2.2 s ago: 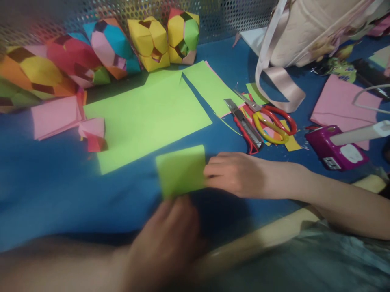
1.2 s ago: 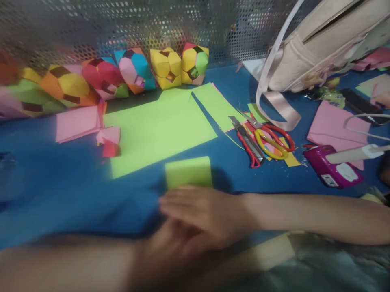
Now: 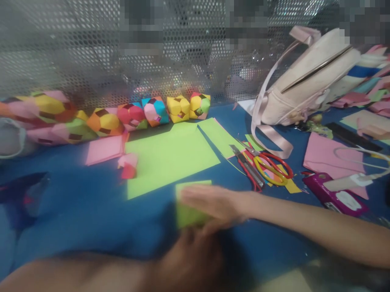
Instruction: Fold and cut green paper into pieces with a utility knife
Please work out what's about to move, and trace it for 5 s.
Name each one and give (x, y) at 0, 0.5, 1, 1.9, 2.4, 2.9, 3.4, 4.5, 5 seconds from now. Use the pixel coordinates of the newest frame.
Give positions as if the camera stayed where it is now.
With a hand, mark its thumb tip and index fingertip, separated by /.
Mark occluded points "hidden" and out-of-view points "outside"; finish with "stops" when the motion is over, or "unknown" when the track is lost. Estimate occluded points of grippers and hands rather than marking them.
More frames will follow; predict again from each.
small folded green paper: (193, 204) (193, 205) (193, 204) (194, 203) (196, 202) (194, 207) (196, 199) (207, 206) (205, 205)
left hand: (221, 275)/(213, 247) (209, 250)/(211, 242) (226, 279)/(212, 243) (223, 281)/(211, 254) (229, 283)/(216, 247) (227, 283)/(217, 246) (211, 238)/(212, 233) (202, 186)/(204, 180) unknown
right hand: (198, 240)/(179, 200) (205, 226)/(186, 194) (199, 222)/(181, 189) (206, 250)/(188, 209) (207, 203)/(201, 184) (186, 228)/(172, 194) (205, 191)/(201, 181) (206, 189)/(207, 190) unknown

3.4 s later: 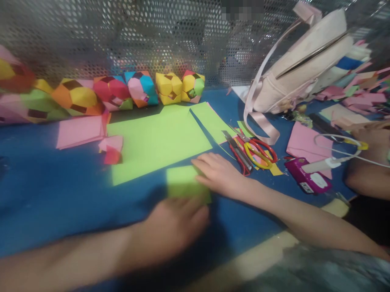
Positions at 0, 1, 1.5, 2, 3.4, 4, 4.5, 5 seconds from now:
small folded green paper: (187, 184) (198, 191) (196, 190) (194, 189) (192, 180) (195, 179) (198, 182) (196, 196)
left hand: (203, 220)/(203, 214) (193, 172)/(195, 166) unknown
right hand: (196, 176)/(192, 167) (198, 174)/(199, 175) unknown

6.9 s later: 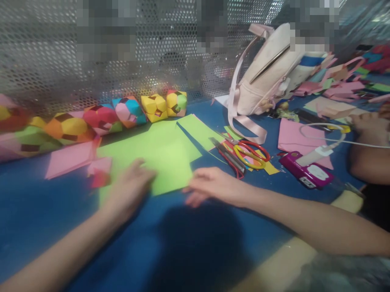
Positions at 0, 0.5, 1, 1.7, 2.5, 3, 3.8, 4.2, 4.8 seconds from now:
small folded green paper: (171, 170) (165, 200) stops
red and black utility knife: (228, 158) (220, 153) (218, 152) (221, 132) (202, 159) (202, 163) (201, 170) stops
left hand: (158, 175)/(148, 161) (154, 185)/(161, 168) (156, 186)/(163, 171) (158, 188)/(162, 181) (160, 187)/(172, 178) (159, 186)/(170, 178) stops
right hand: (185, 182)/(192, 186) (226, 159)/(224, 153) (222, 155)/(224, 155) (222, 140)/(219, 136) (207, 165)/(204, 160) (205, 167)/(204, 163) (204, 174)/(200, 169) stops

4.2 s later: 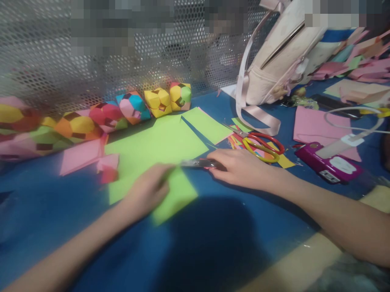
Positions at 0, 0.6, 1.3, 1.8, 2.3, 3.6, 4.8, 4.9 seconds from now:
small folded green paper: (175, 195) (175, 195) (182, 183) (186, 175) (176, 168) (188, 193) (181, 188) (181, 189)
red and black utility knife: (207, 164) (208, 164) (218, 155) (209, 155) (205, 165) (206, 156) (212, 163) (212, 163)
right hand: (210, 168)/(207, 162) (213, 168)/(209, 163) (204, 163)/(207, 159) (203, 174)/(202, 162) (198, 180)/(201, 175) (216, 157)/(207, 151) (220, 164)/(212, 160) (220, 165)/(212, 161)

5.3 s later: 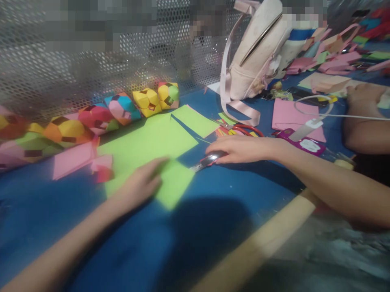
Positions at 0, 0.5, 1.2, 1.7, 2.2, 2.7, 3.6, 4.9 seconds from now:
red and black utility knife: (209, 160) (211, 166) (211, 168) (212, 171) (213, 174) (215, 178) (215, 181) (212, 187)
left hand: (157, 176)/(167, 160) (165, 176)/(173, 169) (181, 192)/(185, 180) (181, 193)/(184, 179) (182, 193)/(184, 179) (182, 193)/(184, 178) (182, 192)/(188, 180) (178, 188)/(186, 179)
right hand: (215, 162)/(206, 161) (219, 166)/(209, 165) (220, 168)/(210, 166) (221, 174)/(211, 172) (221, 176)/(211, 175) (223, 181)/(212, 175) (224, 186)/(213, 183) (222, 191)/(210, 184)

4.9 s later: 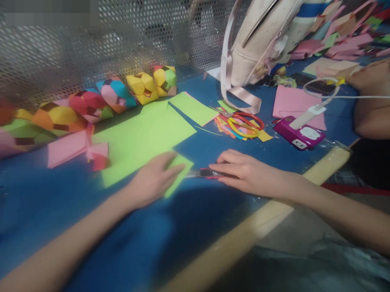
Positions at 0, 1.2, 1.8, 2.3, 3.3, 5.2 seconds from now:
red and black utility knife: (208, 174) (203, 184) (198, 191) (194, 196) (223, 123) (223, 123)
left hand: (175, 176)/(184, 167) (175, 175)/(184, 167) (176, 176)/(183, 167) (175, 176)/(184, 167) (159, 159)/(159, 151) (158, 171)/(158, 170)
right hand: (219, 178)/(207, 171) (216, 188)/(204, 184) (211, 194)/(200, 189) (208, 199)/(197, 194) (189, 149)/(182, 146) unknown

